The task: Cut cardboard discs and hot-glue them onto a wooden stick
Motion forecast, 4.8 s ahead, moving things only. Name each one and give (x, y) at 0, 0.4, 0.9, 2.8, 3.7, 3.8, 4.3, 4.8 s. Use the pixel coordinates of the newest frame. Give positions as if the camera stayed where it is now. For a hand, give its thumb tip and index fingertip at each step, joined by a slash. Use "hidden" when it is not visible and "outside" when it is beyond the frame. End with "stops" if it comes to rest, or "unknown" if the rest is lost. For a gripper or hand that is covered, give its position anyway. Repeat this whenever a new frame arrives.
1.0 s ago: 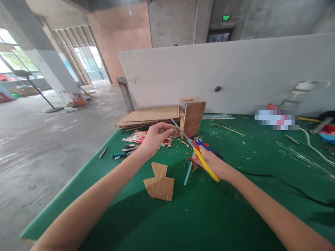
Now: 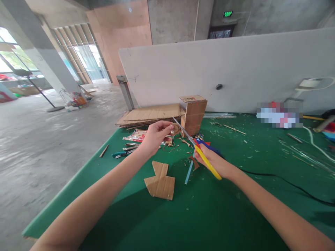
yellow-handled scissors: (197, 148) (197, 147) (198, 147) (201, 142) (201, 142) (201, 145) (197, 147) (198, 147)
left hand: (175, 126)/(175, 126) (176, 126)/(174, 127) (174, 124)/(173, 125) (171, 127)/(168, 122) (181, 134)/(176, 127) (180, 132)/(176, 129) (179, 129)/(173, 131) (175, 129)/(170, 130)
right hand: (193, 155)/(195, 154) (192, 153)/(195, 154) (194, 155)/(194, 154) (198, 147)/(197, 149) (198, 148)/(196, 150) (195, 151)/(195, 151) (193, 157)/(194, 153) (194, 155)/(194, 153)

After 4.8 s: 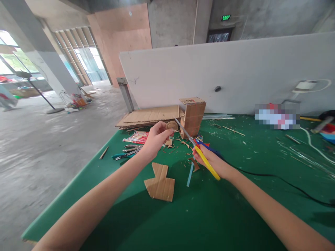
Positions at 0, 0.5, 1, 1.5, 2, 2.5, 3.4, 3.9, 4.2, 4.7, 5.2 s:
small cardboard disc on a stick: (172, 127) (175, 130) (176, 132) (176, 132) (175, 134) (173, 135) (174, 132) (173, 129) (173, 130) (174, 132) (175, 132)
left hand: (174, 130)/(170, 131) (178, 134)/(173, 135) (179, 135)/(176, 136) (178, 136)/(176, 137) (176, 137)/(175, 138) (174, 139)/(174, 139) (172, 137)/(170, 135) (173, 131)/(172, 131) (175, 132)/(175, 131) (175, 134)/(175, 133) (177, 134)/(178, 133)

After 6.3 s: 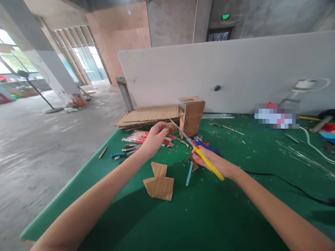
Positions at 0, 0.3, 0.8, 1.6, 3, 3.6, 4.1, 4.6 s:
small cardboard disc on a stick: (171, 128) (174, 129) (175, 131) (175, 131) (172, 131) (174, 128) (174, 127) (177, 130)
left hand: (172, 128)/(171, 128) (174, 129)/(174, 129) (176, 130)/(174, 131) (177, 131)/(175, 132) (175, 129)/(173, 130) (176, 128)/(174, 129) (175, 128)/(174, 129) (178, 130)/(176, 130)

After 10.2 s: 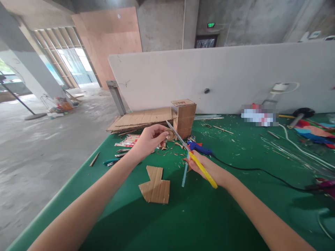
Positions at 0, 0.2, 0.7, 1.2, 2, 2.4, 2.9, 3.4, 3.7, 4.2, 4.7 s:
yellow-handled scissors: hidden (190, 154) (189, 154) (202, 146) (225, 132) (214, 137) (201, 142) (191, 149) (186, 153) (188, 153) (188, 153)
small cardboard disc on a stick: (170, 135) (169, 135) (169, 136) (163, 130) (170, 133) (166, 131) (165, 131) (165, 129) (166, 128) (164, 128) (165, 131)
left hand: (170, 134)/(170, 134) (169, 134)/(170, 135) (169, 135)/(170, 136) (164, 132)/(166, 121) (174, 140)/(168, 129) (172, 136)/(164, 126) (172, 132)/(171, 130) (169, 130)/(167, 131) (168, 128)/(168, 130) (170, 129)/(164, 133) (172, 132)/(165, 134)

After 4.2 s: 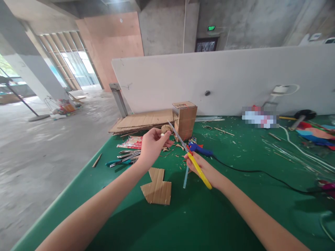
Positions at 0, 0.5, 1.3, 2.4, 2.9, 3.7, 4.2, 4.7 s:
left hand: (172, 131)/(166, 134) (174, 134)/(167, 136) (174, 138)/(166, 139) (174, 137)/(168, 140) (174, 137)/(167, 140) (171, 138)/(164, 137) (172, 136)/(171, 127) (173, 137)/(170, 134)
right hand: (185, 161)/(185, 160) (187, 162)/(185, 161) (186, 159)/(187, 164) (185, 161)/(187, 166) (184, 164)/(190, 169) (186, 158)/(188, 164) (188, 154)/(189, 164) (187, 154)/(188, 162)

